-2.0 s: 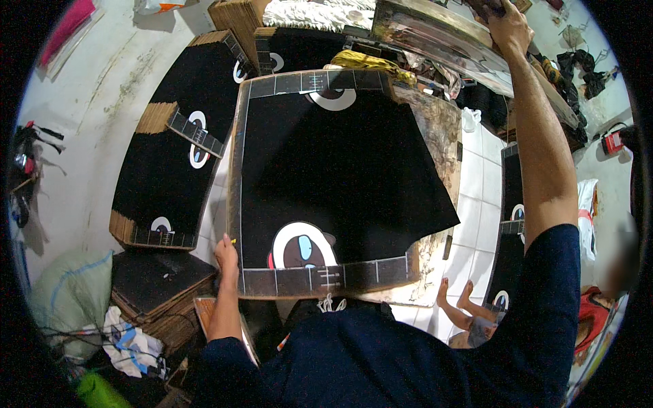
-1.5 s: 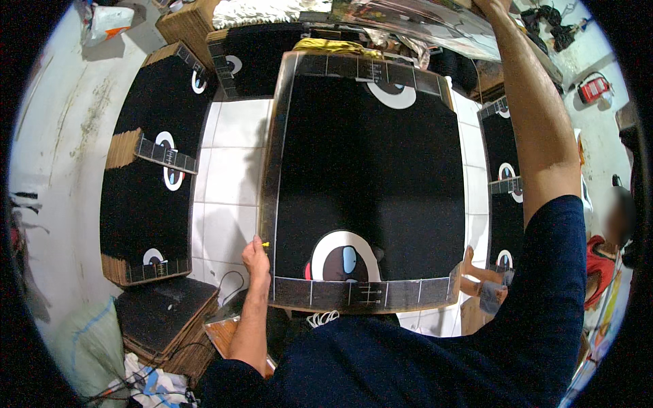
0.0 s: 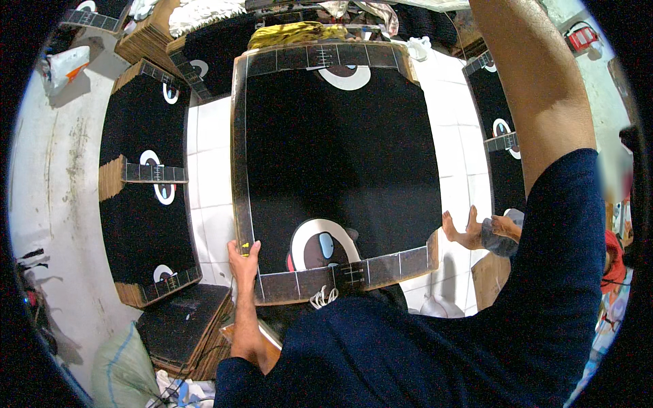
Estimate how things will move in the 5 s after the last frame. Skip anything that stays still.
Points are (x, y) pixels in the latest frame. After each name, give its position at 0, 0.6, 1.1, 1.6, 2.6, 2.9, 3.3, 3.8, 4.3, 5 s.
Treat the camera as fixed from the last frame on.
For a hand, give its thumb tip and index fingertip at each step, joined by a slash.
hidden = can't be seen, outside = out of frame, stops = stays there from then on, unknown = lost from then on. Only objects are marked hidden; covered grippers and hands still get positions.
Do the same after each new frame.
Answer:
screen printing frame: hidden hidden hidden outside (369, 89) (365, 91) (367, 92) (362, 89) (360, 86) (349, 84)
squeegee: hidden hidden hidden hidden (352, 65) (345, 50) (347, 57) (340, 42) (345, 77) (339, 69)
left hand: (257, 243)/(237, 242) (256, 245)/(238, 246) (256, 244)/(236, 245) (261, 242)/(239, 244) (315, 167)/(287, 149) (316, 175)/(292, 148) (315, 176)/(293, 148) (315, 176)/(293, 148) (318, 169)/(289, 139) (321, 169)/(292, 142)

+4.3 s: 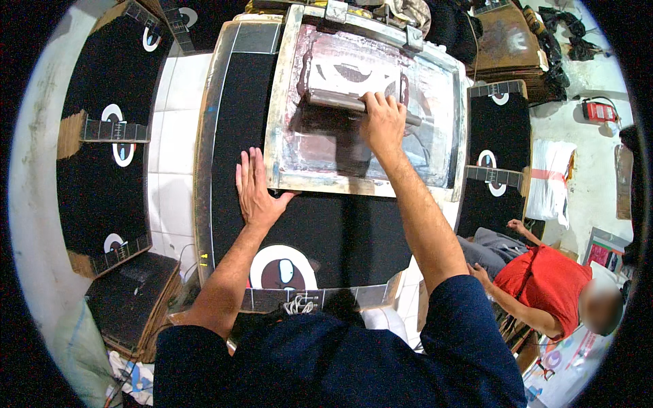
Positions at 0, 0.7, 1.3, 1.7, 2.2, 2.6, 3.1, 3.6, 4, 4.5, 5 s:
screen printing frame: (367, 104) (358, 101) (361, 104) (361, 99) (359, 100) (363, 97) (366, 99) (375, 103) (398, 112) (428, 65) (422, 63)
squeegee: (359, 106) (364, 93) (357, 97) (361, 38) (363, 40) (366, 61) (364, 28) (372, 26) stops
left hand: (290, 188)/(264, 150) (293, 189)/(266, 161) (293, 191)/(268, 162) (293, 193)/(257, 163) (293, 196)/(260, 166) (294, 194)/(261, 165) (290, 194)/(261, 165) (292, 187)/(260, 153) (303, 163)/(244, 117) (289, 79)/(206, 36) (271, 64)/(210, 31)
right hand: (369, 116)/(365, 101) (375, 101)/(376, 84) (375, 108)/(370, 93) (383, 51)/(387, 34) (379, 54)/(379, 35) (376, 70)/(378, 54) (377, 37)/(377, 20) (442, 155)/(415, 132) (498, 329)/(480, 288) (478, 401)/(473, 389) (422, 321)/(421, 312)

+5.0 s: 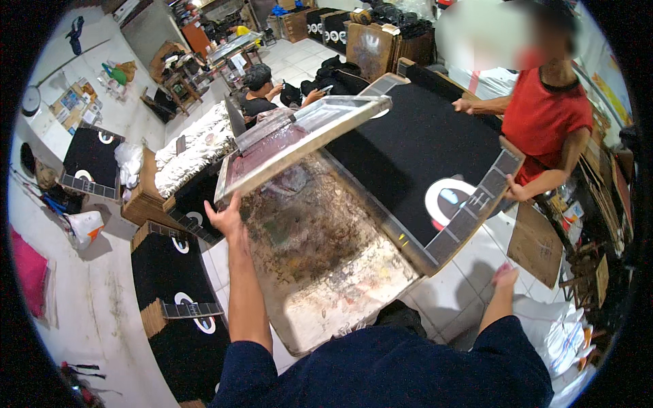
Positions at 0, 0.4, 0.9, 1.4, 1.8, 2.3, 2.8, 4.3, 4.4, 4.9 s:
screen printing frame: (296, 138) (310, 183) (312, 190) (315, 184) (312, 178) (312, 175) (246, 134) stops
dark prop stick: hidden (393, 231) (393, 231) (413, 172) (353, 238) (375, 230) (373, 231) hidden hidden hidden
stack of boards with black shirts: (196, 202) (196, 202) (196, 202) (196, 202) (196, 202) (196, 202) (196, 202) (199, 183) (202, 184) (205, 187)
left hand: (236, 192)/(209, 198) (246, 244)/(252, 246) (252, 260)/(262, 266) (263, 259)/(269, 263) (271, 245)/(286, 245) (272, 241)/(289, 243) (239, 300)/(241, 300) (178, 221)/(172, 211) (179, 222)/(173, 215) (177, 226)/(172, 220)
right hand: (515, 267)/(507, 262) (401, 257)/(396, 268) (407, 224)/(401, 229) (430, 145)/(430, 146) (339, 243)/(351, 229) (357, 225)/(365, 211) (352, 271)/(361, 262) (262, 150)/(278, 150) (265, 152)/(279, 152) (275, 156)/(283, 161)

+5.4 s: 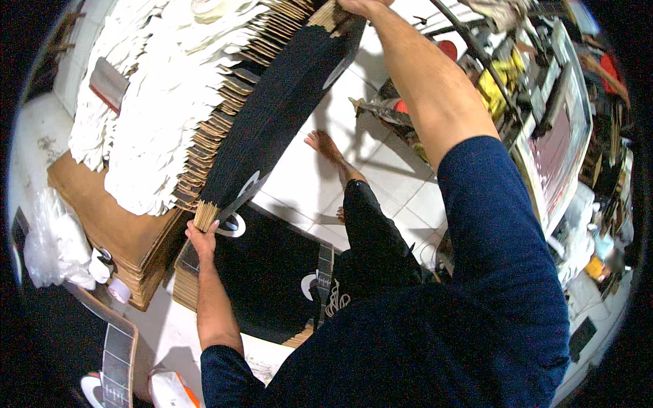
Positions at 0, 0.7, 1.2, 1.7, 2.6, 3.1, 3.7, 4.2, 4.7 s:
stack of boards with black shirts: (270, 112) (286, 119) (305, 140) (305, 153) (304, 178) (323, 172) (351, 220) (379, 257) (417, 274)
left hand: (217, 222)/(196, 220) (226, 238)/(221, 233) (237, 239)/(247, 238) (242, 240)/(255, 242) (247, 253)/(256, 253) (296, 267)/(299, 266) (368, 298)/(372, 297) (377, 312)/(379, 310) (406, 317)/(407, 315)
right hand: outside (373, 16)/(384, 18) (393, 33)/(399, 33) (389, 33)/(396, 36) (412, 63)/(413, 63) (388, 16)/(390, 13) (329, 47)/(334, 41) (385, 115)/(388, 102) (431, 166)/(433, 150)

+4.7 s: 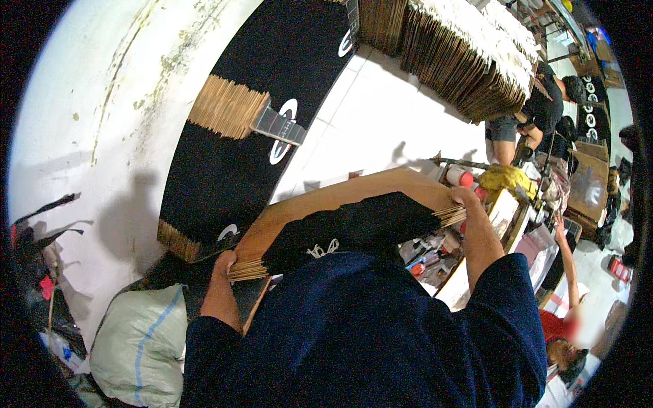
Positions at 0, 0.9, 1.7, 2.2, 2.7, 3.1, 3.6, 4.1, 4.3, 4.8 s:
stack of boards with black shirts: (345, 222) (323, 260) (357, 254) (383, 228) (404, 218) (410, 215) (411, 217) (406, 232) (410, 241) (388, 271)
left hand: (236, 254)/(234, 256) (222, 199)/(219, 198) (353, 133)/(348, 125) (407, 130)/(403, 123) (456, 163)/(466, 154) (473, 171)/(480, 159) (479, 143)/(487, 133) (442, 184)/(427, 153) (447, 209)/(436, 185) (438, 234)/(431, 213)
right hand: (447, 193)/(452, 194) (396, 305)/(397, 306) (339, 319)/(334, 320) (339, 303)/(334, 301) (325, 294)/(321, 294) (325, 293)/(322, 294) (325, 283)/(323, 284) (362, 264)/(359, 263) (373, 262)/(372, 263) (368, 290)/(361, 285)

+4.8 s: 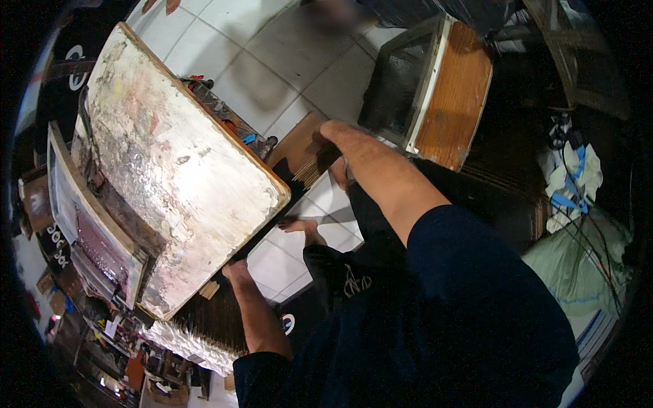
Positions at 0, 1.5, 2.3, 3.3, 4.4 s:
stack of boards with black shirts: (278, 209) (293, 129) (293, 129) hidden hidden
left hand: (213, 242)/(223, 243) (269, 257)/(280, 244) (268, 194)/(285, 220) (229, 219)/(250, 238) (225, 232)/(241, 252)
right hand: (308, 142)/(317, 142) (371, 13)/(371, 17) outside (148, 75)/(150, 74) (132, 77)/(129, 81)

